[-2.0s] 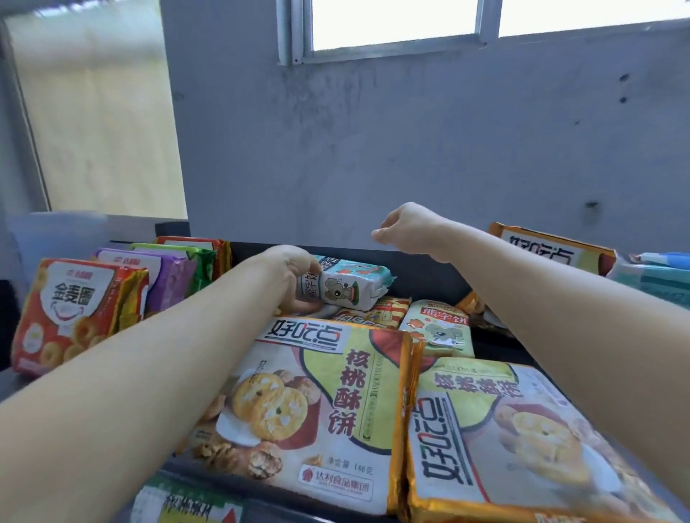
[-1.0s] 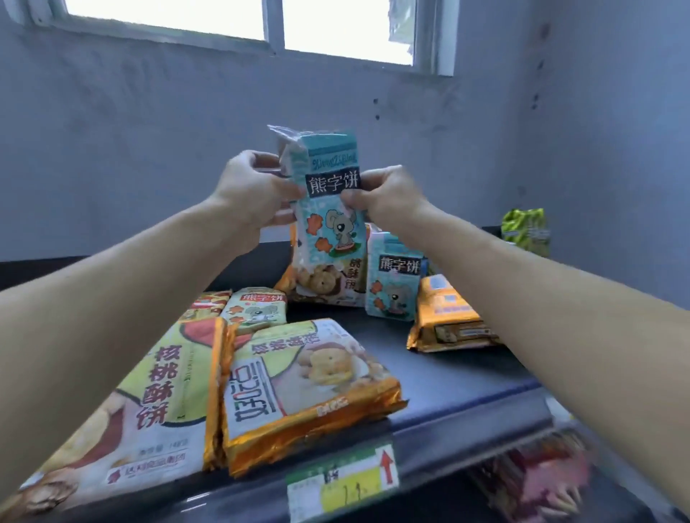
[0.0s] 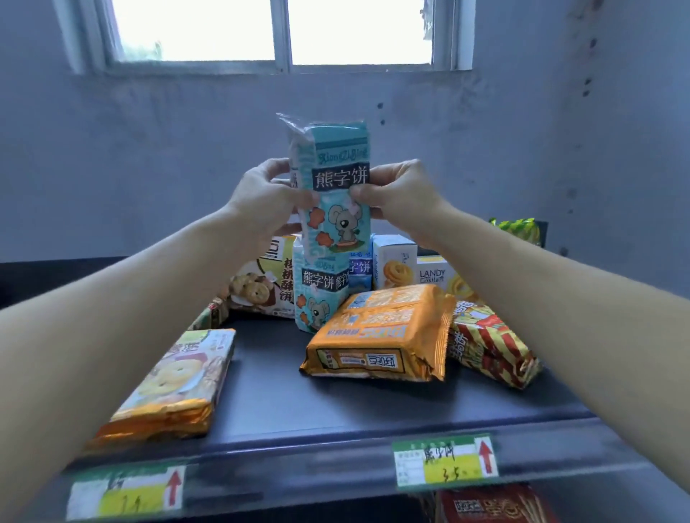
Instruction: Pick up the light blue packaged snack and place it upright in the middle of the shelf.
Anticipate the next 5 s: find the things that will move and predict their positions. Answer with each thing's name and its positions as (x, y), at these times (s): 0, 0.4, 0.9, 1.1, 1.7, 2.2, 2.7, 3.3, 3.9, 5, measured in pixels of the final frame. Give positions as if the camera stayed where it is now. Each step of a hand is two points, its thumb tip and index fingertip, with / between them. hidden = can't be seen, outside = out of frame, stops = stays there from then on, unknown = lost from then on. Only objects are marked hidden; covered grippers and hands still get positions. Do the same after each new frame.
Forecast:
light blue snack pack: (335, 194) (286, 254) (296, 289) (310, 296) (347, 297) (347, 298) (363, 300) (373, 298) (374, 296) (373, 302)
orange snack pack: (379, 332) (379, 332) (389, 337) (406, 345) (451, 353) stops
left hand: (318, 202)/(308, 167) (267, 257)/(271, 234) (278, 288)/(290, 270) (289, 297)/(302, 279) (334, 299)/(339, 286) (334, 298)/(333, 284) (352, 299)/(348, 288) (359, 296)/(351, 284) (371, 304)/(360, 281) (342, 289)/(341, 275)
right hand: (350, 192)/(345, 192) (348, 256)/(350, 247) (361, 308)/(379, 294) (372, 317)/(381, 299) (368, 293)/(365, 283) (366, 290)/(368, 287) (388, 285)/(389, 283) (448, 250)/(440, 250) (441, 256)/(434, 259) (418, 234)/(411, 236)

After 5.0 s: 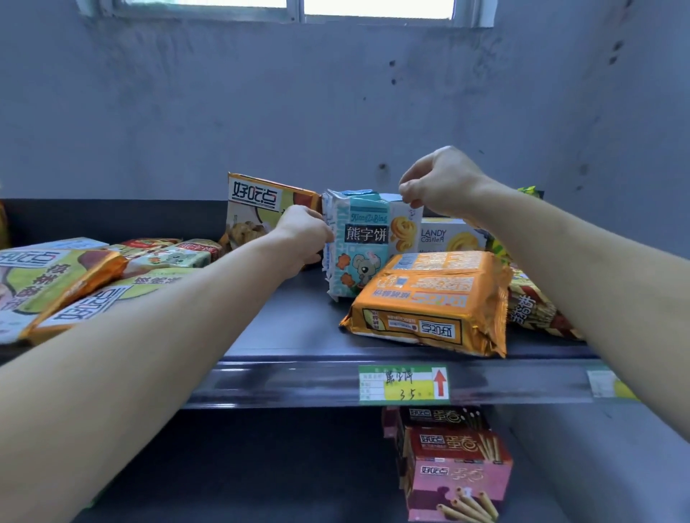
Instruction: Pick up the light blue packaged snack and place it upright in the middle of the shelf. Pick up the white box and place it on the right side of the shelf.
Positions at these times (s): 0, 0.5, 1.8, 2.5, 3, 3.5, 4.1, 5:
white Landy Castle cookie box: (59, 247) (59, 247) (59, 247) (59, 247) (68, 262) (42, 241) (13, 136) (231, 141)
left hand: (330, 236)/(329, 222) (219, 232)/(226, 210) outside outside/(1, 227) (9, 250)/(10, 253) outside outside (159, 162)/(171, 146)
right hand: (403, 186)/(398, 188) (266, 196)/(264, 200) (78, 218)/(86, 219) (46, 221)/(79, 222) (68, 229)/(105, 230) (46, 205)/(59, 204) outside/(12, 138) (203, 135)/(237, 106)

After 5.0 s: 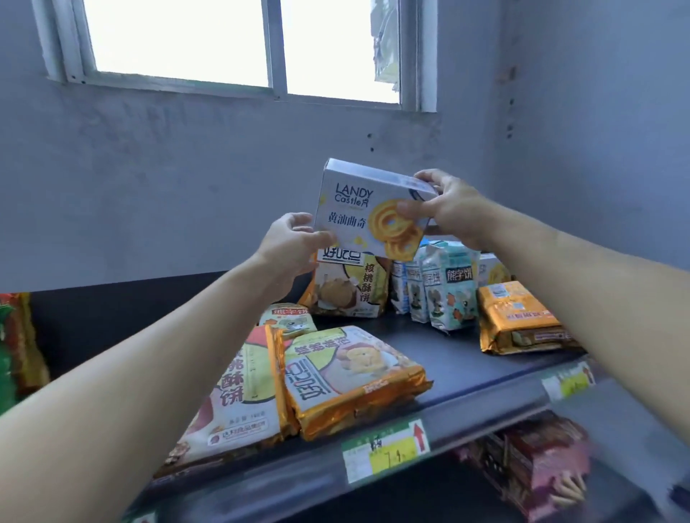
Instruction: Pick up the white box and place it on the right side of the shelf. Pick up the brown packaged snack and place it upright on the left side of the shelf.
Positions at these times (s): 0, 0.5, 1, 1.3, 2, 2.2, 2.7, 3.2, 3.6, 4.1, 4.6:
white Landy Castle cookie box: (373, 210) (416, 239) (397, 263) (385, 266) (396, 232) (401, 226) (394, 245) (359, 274) (337, 299) (340, 301) (330, 302)
brown walnut cookie pack: (347, 283) (347, 283) (347, 283) (347, 283) (347, 283) (347, 283) (347, 282) (257, 270) (220, 285) (218, 285) (229, 284)
left hand: (335, 233)/(314, 218) (389, 255)/(371, 236) (378, 277)/(354, 259) (364, 280)/(349, 264) (344, 261)/(335, 249) (333, 262)/(325, 251) (315, 247)/(327, 240) (206, 230)/(214, 224) (156, 247)/(165, 238) (175, 268)/(154, 242) (165, 264)/(135, 241)
right hand: (393, 209)/(402, 185) (435, 231)/(431, 211) (410, 251)/(399, 229) (395, 251)/(385, 232) (407, 216)/(417, 194) (412, 210)/(424, 191) (402, 227)/(411, 211) (364, 258)/(375, 251) (345, 285)/(351, 281) (353, 278)/(367, 263) (297, 257)/(298, 248)

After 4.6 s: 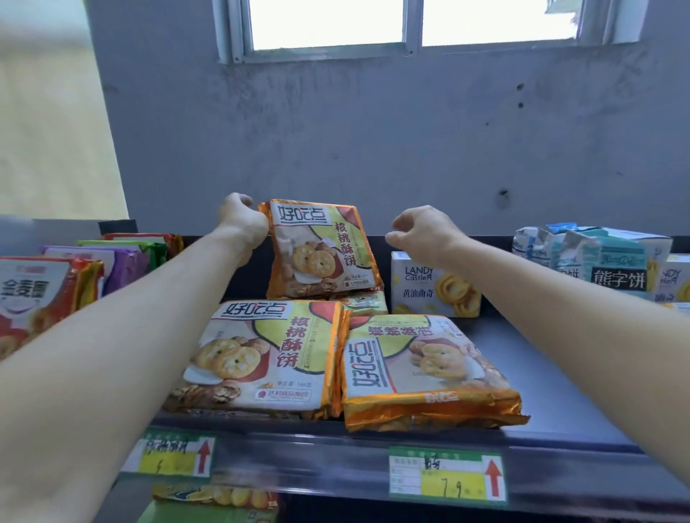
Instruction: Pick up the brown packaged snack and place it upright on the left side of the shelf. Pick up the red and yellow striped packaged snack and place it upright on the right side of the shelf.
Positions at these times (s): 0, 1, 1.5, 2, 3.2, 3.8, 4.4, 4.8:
brown walnut cookie pack: (320, 249) (303, 253) (292, 210) (265, 207) (176, 215) (238, 265) (256, 270) (249, 270)
red and yellow striped snack pack: (299, 292) (299, 292) (299, 292) (299, 292) (299, 292) (306, 298) (313, 295) (313, 295)
left hand: (265, 223)/(246, 200) (263, 261)/(268, 255) (239, 225)/(245, 202) (196, 235)/(203, 200) (137, 215)/(142, 195) (196, 264)/(200, 250) (214, 272)/(215, 262) (217, 268)/(191, 253)
right hand: (386, 228)/(392, 219) (331, 246)/(344, 254) (319, 205)/(323, 200) (298, 201)/(301, 193) (256, 286)/(249, 285) (285, 285)/(290, 290) (287, 271)/(286, 279) (326, 257)/(327, 253)

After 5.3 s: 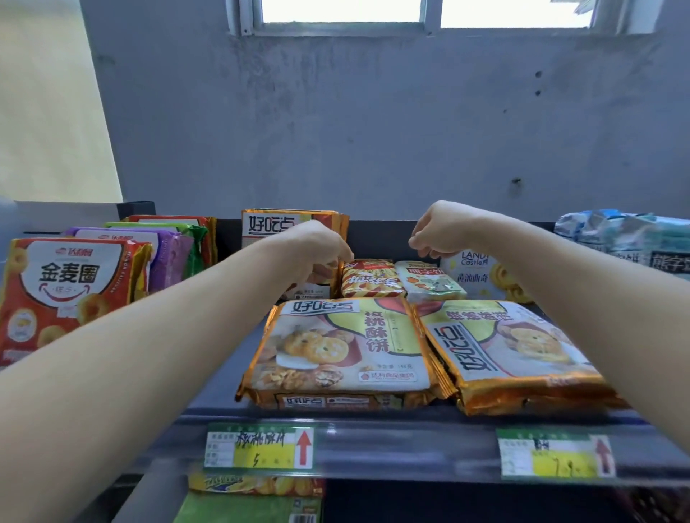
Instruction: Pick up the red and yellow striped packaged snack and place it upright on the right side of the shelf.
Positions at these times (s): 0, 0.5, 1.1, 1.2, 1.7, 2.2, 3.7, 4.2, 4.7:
red and yellow striped snack pack: (371, 279) (377, 277) (376, 253) (382, 235) (406, 224) (476, 216) outside outside outside
left hand: (351, 256)/(342, 257) (366, 282)/(345, 290) (373, 239)/(352, 239) (371, 217)/(362, 219) (385, 162)/(404, 174) (444, 121)/(427, 84) outside outside outside
right hand: (411, 238)/(414, 246) (423, 247)/(423, 256) (424, 232)/(419, 225) (427, 225)/(425, 207) (427, 213)/(422, 165) (484, 228)/(471, 207) outside outside outside

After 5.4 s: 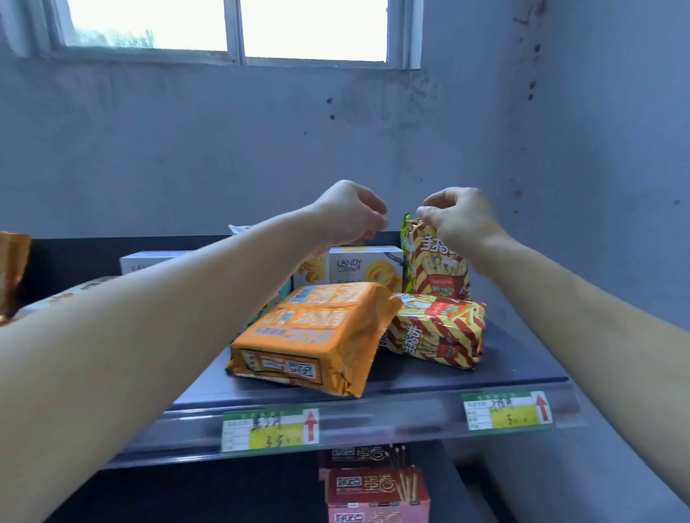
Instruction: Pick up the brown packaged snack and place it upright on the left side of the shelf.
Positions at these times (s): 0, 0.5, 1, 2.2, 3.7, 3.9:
brown walnut cookie pack: (103, 346) (103, 346) (103, 346) (81, 353) outside outside
left hand: (387, 220)/(387, 211) (199, 222)/(210, 214) outside/(8, 240) outside outside outside
right hand: (418, 203)/(420, 203) (259, 208)/(268, 210) (69, 241)/(86, 244) (58, 312)/(96, 316) outside outside

